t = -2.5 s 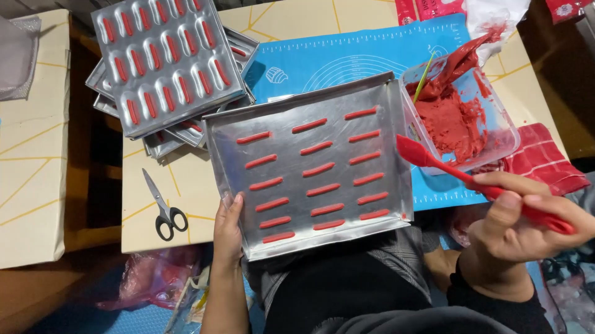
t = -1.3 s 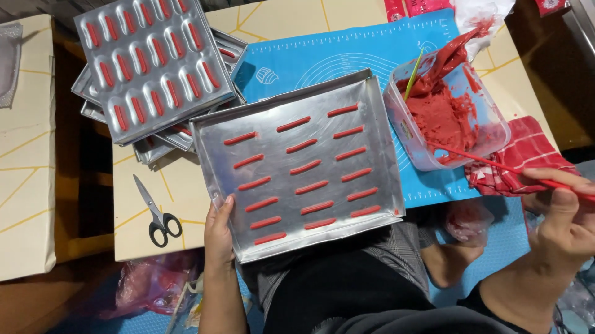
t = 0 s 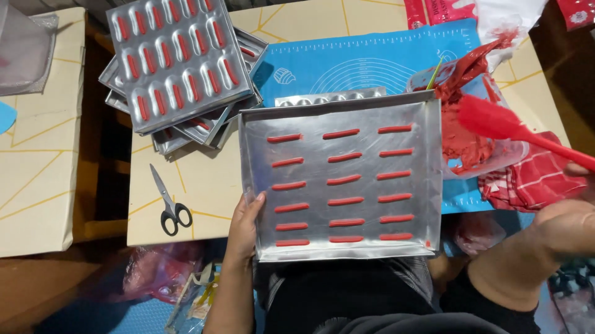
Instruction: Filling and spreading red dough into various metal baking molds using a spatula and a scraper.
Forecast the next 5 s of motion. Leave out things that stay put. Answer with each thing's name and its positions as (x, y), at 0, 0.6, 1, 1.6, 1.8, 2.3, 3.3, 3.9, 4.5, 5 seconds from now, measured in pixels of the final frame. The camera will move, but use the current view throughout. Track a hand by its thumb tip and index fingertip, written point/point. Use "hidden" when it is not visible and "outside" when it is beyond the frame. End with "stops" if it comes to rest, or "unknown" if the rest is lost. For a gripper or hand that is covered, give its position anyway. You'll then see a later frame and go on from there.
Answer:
flat metal baking tray with red dough strips: (342, 178) (324, 173) (322, 173) (354, 180) (355, 183) (358, 185) (355, 178) (356, 175) (357, 175) (351, 168)
red silicone spatula: (544, 144) (548, 129) (533, 136) (481, 156) (443, 160) (414, 168) (413, 184) (428, 190) (410, 193) (397, 205)
left hand: (264, 194)/(270, 181) (252, 198)/(254, 188) (250, 198)/(252, 186) (269, 199)/(275, 187) (271, 201)/(276, 188) (275, 205)/(282, 189) (275, 197)/(282, 182) (275, 196)/(281, 179) (277, 199)/(283, 184) (271, 193)/(274, 175)
right hand: outside/(594, 164) outside (570, 131)/(576, 137) (583, 171)/(551, 162) (502, 159)/(519, 155) (461, 179)/(480, 175) (461, 197)/(476, 194) (479, 207)/(501, 206) (453, 211)/(473, 211) (437, 221)/(453, 219)

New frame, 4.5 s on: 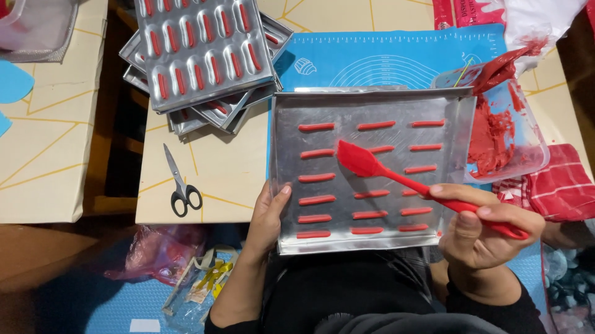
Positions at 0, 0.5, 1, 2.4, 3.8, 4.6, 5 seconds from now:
flat metal baking tray with red dough strips: (369, 171) (364, 164) (356, 161) (338, 130) (325, 118) (356, 170) (360, 172)
red silicone spatula: (426, 191) (411, 202) (415, 210) (390, 223) (381, 230) (501, 161) (495, 167)
left hand: (287, 188)/(294, 174) (282, 181)/(285, 164) (280, 180)/(283, 162) (265, 165)/(265, 148) (259, 158)/(257, 142) (270, 188)/(277, 179) (271, 190)/(277, 183)
right hand: (469, 212)/(489, 213) (451, 221)/(467, 220) (450, 242)/(469, 243) (428, 251)/(438, 243) (415, 269)/(417, 263) (587, 193)/(594, 172) (578, 198)/(583, 193)

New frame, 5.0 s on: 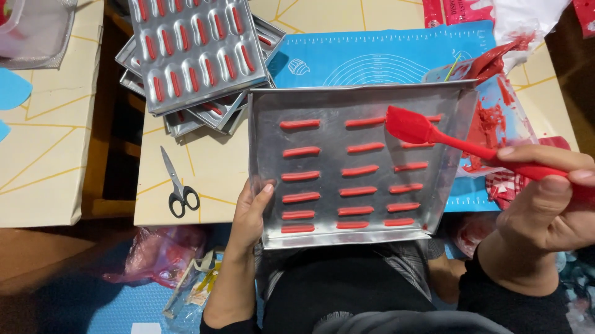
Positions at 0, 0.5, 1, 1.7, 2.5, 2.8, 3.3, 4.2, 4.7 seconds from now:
flat metal baking tray with red dough strips: (356, 167) (357, 167) (351, 162) (344, 157) (341, 150) (338, 148) (333, 141) (320, 131) (320, 129)
red silicone spatula: (485, 154) (476, 160) (473, 179) (456, 182) (422, 190) (429, 192) (426, 202) (418, 210) (399, 206)
left hand: (268, 187)/(275, 180) (272, 187)/(279, 180) (267, 185)/(272, 177) (264, 183)/(268, 171) (264, 181)/(266, 166) (262, 178)/(264, 164) (259, 175)/(260, 160) (250, 170)/(251, 156) (251, 171)/(254, 157)
right hand: (565, 179)/(571, 175) (522, 174)/(543, 180) (524, 194)/(541, 203) (493, 205)/(522, 206) (447, 224)/(459, 219) (453, 226)/(464, 221) (453, 234)/(465, 229) (445, 245)/(456, 240) (419, 243)/(424, 237)

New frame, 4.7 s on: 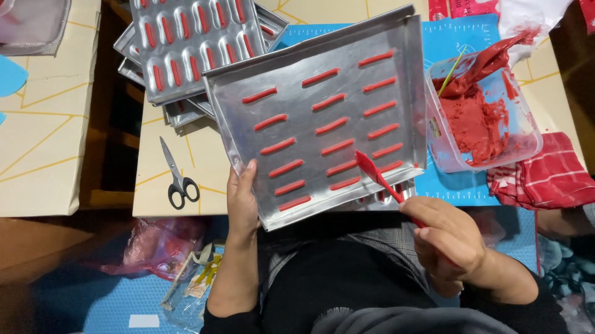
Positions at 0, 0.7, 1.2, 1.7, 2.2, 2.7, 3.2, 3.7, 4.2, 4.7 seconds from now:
flat metal baking tray with red dough strips: (322, 123) (338, 144) (353, 158) (311, 143) (317, 145) (330, 147) (334, 148) (325, 144) (324, 145) (332, 143)
red silicone spatula: (402, 201) (487, 169) (463, 156) (560, 99) (539, 132) (538, 144) (541, 151) (538, 170) (526, 145) (560, 152)
left hand: (252, 164)/(255, 151) (258, 173)/(262, 160) (267, 180)/(272, 169) (241, 176)/(242, 167) (247, 174)/(248, 164) (259, 172)/(261, 162) (264, 172)/(265, 159) (258, 171)/(257, 161) (257, 173)/(256, 162) (264, 169)/(263, 159)
right hand: (421, 238)/(426, 233) (533, 209)/(557, 206) (502, 191)/(528, 190) outside outside/(586, 128) (578, 133)/(571, 136) outside/(564, 151) outside/(588, 178) outside/(570, 159) outside/(594, 170)

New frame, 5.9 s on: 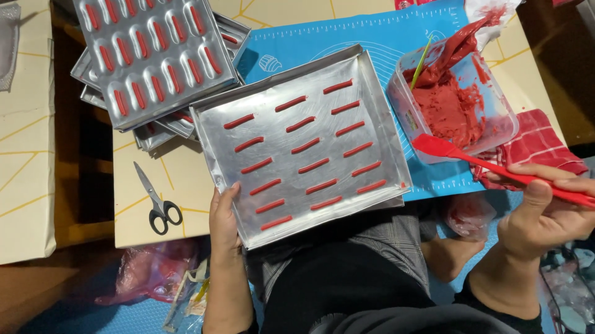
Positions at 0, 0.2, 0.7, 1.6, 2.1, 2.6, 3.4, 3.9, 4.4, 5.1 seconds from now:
flat metal baking tray with red dough strips: (301, 147) (301, 148) (299, 147) (297, 147) (297, 147) (293, 147) (297, 147) (297, 146) (278, 11) (340, 11)
red silicone spatula: (502, 172) (493, 163) (489, 131) (503, 118) (509, 146) (498, 106) (527, 133) (527, 134) (523, 134) (527, 130)
left hand: (237, 185)/(234, 174) (236, 186)/(234, 175) (235, 185)/(232, 173) (233, 186)/(230, 174) (234, 186)/(231, 175) (231, 188)/(228, 178) (234, 186)/(230, 174) (234, 185)/(232, 174) (212, 47)/(202, 30) (275, 8)/(286, 14)
right hand: (541, 176)/(558, 181) (523, 166)/(547, 173) (528, 141)/(544, 144) (549, 119)/(558, 127) (578, 146)/(559, 147) (524, 110)/(530, 112) (557, 134)/(557, 135) (561, 131)/(557, 131) (557, 129)/(561, 130) (560, 130)/(570, 130)

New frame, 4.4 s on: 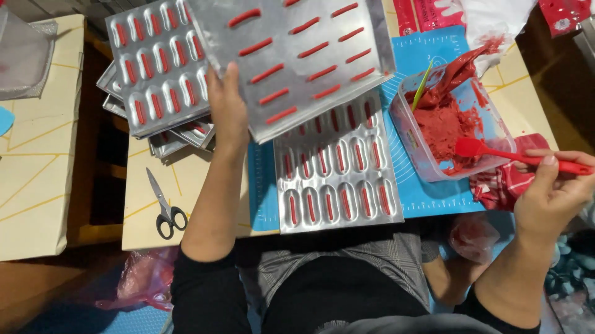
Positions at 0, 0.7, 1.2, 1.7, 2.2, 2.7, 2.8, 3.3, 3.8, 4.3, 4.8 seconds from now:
flat metal baking tray with red dough strips: (293, 39) (349, 38) (344, 43) (343, 45) (334, 49) (334, 49) (334, 49) (334, 49) (334, 49) hidden hidden
red silicone spatula: (522, 159) (526, 156) (528, 156) (524, 161) (511, 159) (507, 158) (507, 159) (507, 158) (516, 148) (490, 137) (461, 164)
metal mold tray with oval cavities: (167, 61) (167, 61) (167, 61) (167, 61) (167, 61) (173, 59) (173, 58) (172, 52) (221, 36) (318, 100) (325, 113)
left hand: (231, 68)/(222, 52) (289, 34)/(299, 39) (285, 52)/(282, 50) (294, 59)/(273, 50) (123, 106)/(131, 100) (130, 132)/(135, 129) (130, 132)/(136, 129) (123, 116)/(126, 115) (165, 139)/(166, 119) (241, 183)/(250, 160) (251, 196)/(259, 171)
right hand: (555, 156)/(559, 157) (558, 157)/(568, 157) (567, 158)/(572, 161) (563, 162)/(571, 163) (560, 163)/(555, 162) (554, 162)/(550, 161) (552, 161)/(550, 160) (551, 161)/(550, 162) (562, 168)/(558, 159) (519, 154)/(524, 149) (466, 185)/(468, 178)

